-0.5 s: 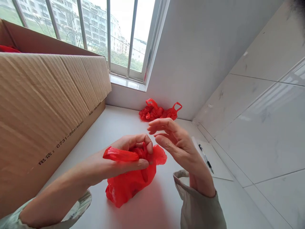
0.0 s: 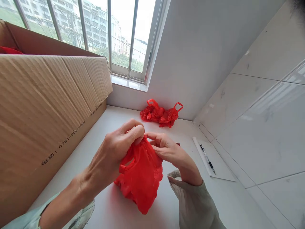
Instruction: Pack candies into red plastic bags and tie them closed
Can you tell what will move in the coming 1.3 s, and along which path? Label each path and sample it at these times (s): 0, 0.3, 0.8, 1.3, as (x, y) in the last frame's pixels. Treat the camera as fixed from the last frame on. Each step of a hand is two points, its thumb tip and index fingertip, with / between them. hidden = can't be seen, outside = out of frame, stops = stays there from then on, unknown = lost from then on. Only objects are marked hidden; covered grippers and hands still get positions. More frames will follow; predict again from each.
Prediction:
red plastic bag of candies: (142, 175) (137, 164) (150, 144) (148, 147)
left hand: (132, 143)/(132, 149) (134, 143)/(138, 147) (121, 152)/(128, 158) (120, 153)/(128, 159)
right hand: (144, 143)/(134, 140) (154, 131)/(146, 136) (167, 131)/(164, 134) (167, 136)/(163, 137)

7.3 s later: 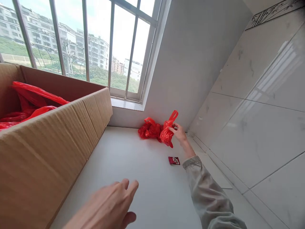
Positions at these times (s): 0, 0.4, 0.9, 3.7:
red plastic bag of candies: (167, 134) (149, 177) (153, 185) (155, 190)
left hand: (124, 216)/(133, 198) (134, 170)/(134, 173) (153, 178)/(152, 185) (131, 201)/(139, 199)
right hand: (170, 127)/(169, 127) (162, 172)/(163, 176) (161, 178)/(159, 180) (171, 190)/(175, 186)

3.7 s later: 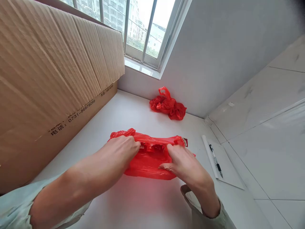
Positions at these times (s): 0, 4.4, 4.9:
red plastic bag of candies: (150, 158) (150, 152) (149, 149)
right hand: (167, 164)/(173, 161) (162, 143)/(160, 150) (161, 146)/(158, 152)

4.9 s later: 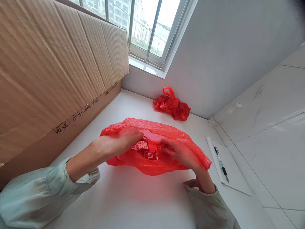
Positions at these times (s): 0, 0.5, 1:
right hand: (164, 147)/(162, 152) (163, 143)/(161, 145) (160, 141)/(161, 149)

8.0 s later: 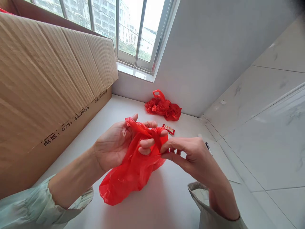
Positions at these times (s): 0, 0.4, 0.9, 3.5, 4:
red plastic bag of candies: (133, 167) (129, 183) (155, 175) (105, 98) outside
left hand: (144, 115)/(152, 130) (158, 140)/(142, 168) (166, 156)/(155, 164) unknown
right hand: (165, 154)/(164, 159) (162, 148)/(144, 130) (166, 125)/(153, 131) (118, 84)/(123, 84) outside

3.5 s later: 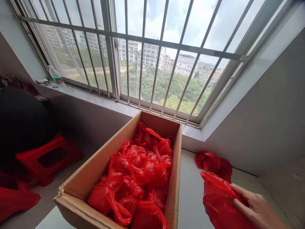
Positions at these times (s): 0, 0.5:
red plastic bag of candies: (222, 204) (152, 139)
right hand: (228, 197)/(227, 194) (152, 127)/(155, 131)

